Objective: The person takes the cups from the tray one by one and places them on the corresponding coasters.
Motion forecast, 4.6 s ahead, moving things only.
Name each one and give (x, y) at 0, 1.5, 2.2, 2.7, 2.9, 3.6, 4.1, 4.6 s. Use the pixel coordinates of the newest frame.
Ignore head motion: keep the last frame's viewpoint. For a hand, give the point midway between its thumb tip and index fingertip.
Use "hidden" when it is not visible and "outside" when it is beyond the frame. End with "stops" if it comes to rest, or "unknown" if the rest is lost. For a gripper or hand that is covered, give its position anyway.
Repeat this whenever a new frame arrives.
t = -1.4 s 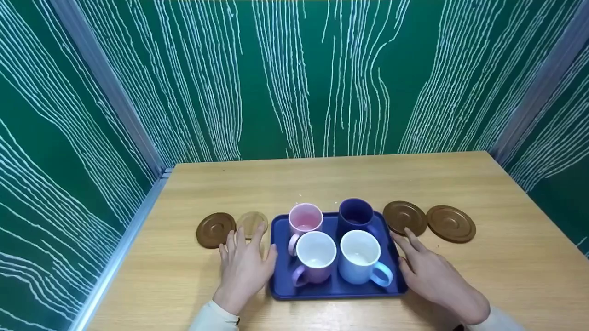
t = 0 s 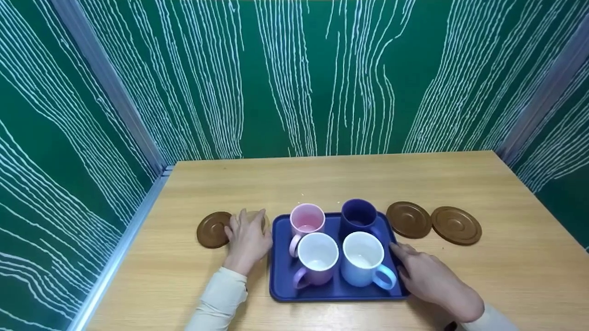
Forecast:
small light wooden coaster: (252, 221) (256, 220) (259, 215) (259, 208) (260, 205) (270, 198) (278, 196) (285, 196)
left hand: (278, 217) (282, 220) (286, 212) (280, 207) (281, 204) (289, 195) (296, 194) (303, 194)

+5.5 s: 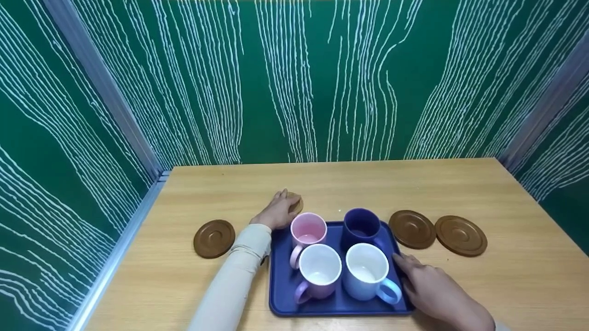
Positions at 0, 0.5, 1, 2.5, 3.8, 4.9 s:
left hand: (310, 203) (302, 192) (295, 185) (278, 210) (285, 249) unknown

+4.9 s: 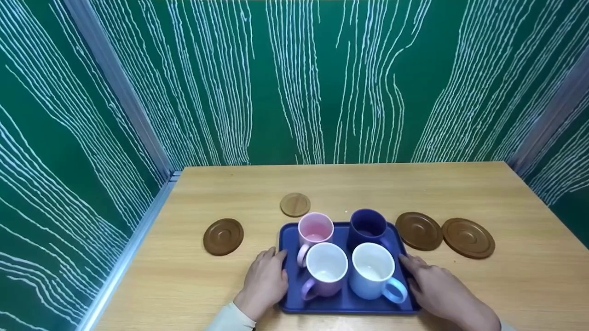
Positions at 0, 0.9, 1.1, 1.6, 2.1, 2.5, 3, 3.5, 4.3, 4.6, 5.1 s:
dark brown round coaster: (419, 231) (419, 231) (419, 231) (419, 231) (419, 231) (416, 231) (414, 229) (413, 230) (413, 229) (412, 225) (407, 218)
right hand: (413, 264) (413, 266) (414, 266) (418, 256) (432, 230) (425, 223) (418, 226) (416, 228) (416, 226) (415, 222) (411, 214)

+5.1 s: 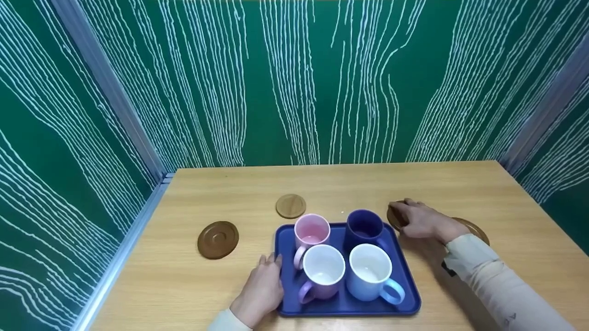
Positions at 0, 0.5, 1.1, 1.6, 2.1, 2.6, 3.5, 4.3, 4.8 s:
dark brown round coaster: (403, 218) (399, 211) (391, 206) (380, 201) (370, 200) (363, 198) stops
right hand: (407, 214) (402, 206) (395, 202) (386, 197) (371, 199) (364, 199) (359, 201) (360, 201) (367, 189)

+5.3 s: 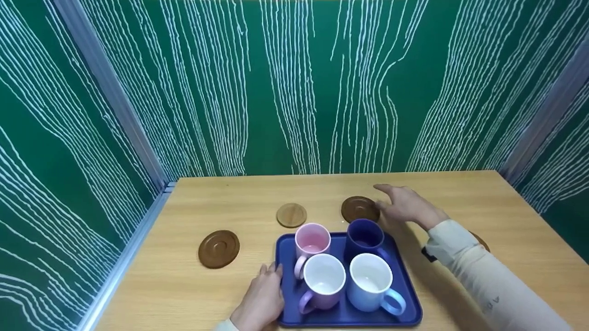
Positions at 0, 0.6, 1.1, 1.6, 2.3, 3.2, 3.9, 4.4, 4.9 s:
left hand: (292, 273) (293, 272) (293, 273) (293, 273) (293, 273) (293, 273) (291, 265) (248, 237) (249, 238)
right hand: (386, 192) (403, 211) (408, 238) (405, 260) (408, 266) stops

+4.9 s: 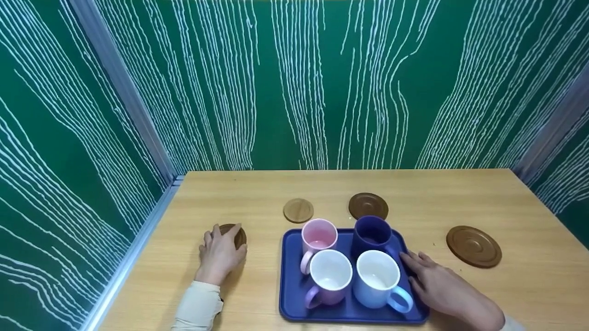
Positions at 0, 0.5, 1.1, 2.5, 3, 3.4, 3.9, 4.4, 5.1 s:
dark brown round coaster: (227, 240) (227, 239) (228, 239) (238, 226) (247, 218) (249, 214) (251, 210) stops
left hand: (255, 232) (256, 235) (255, 236) (266, 223) (274, 215) (276, 210) (278, 206) (278, 207) (278, 199)

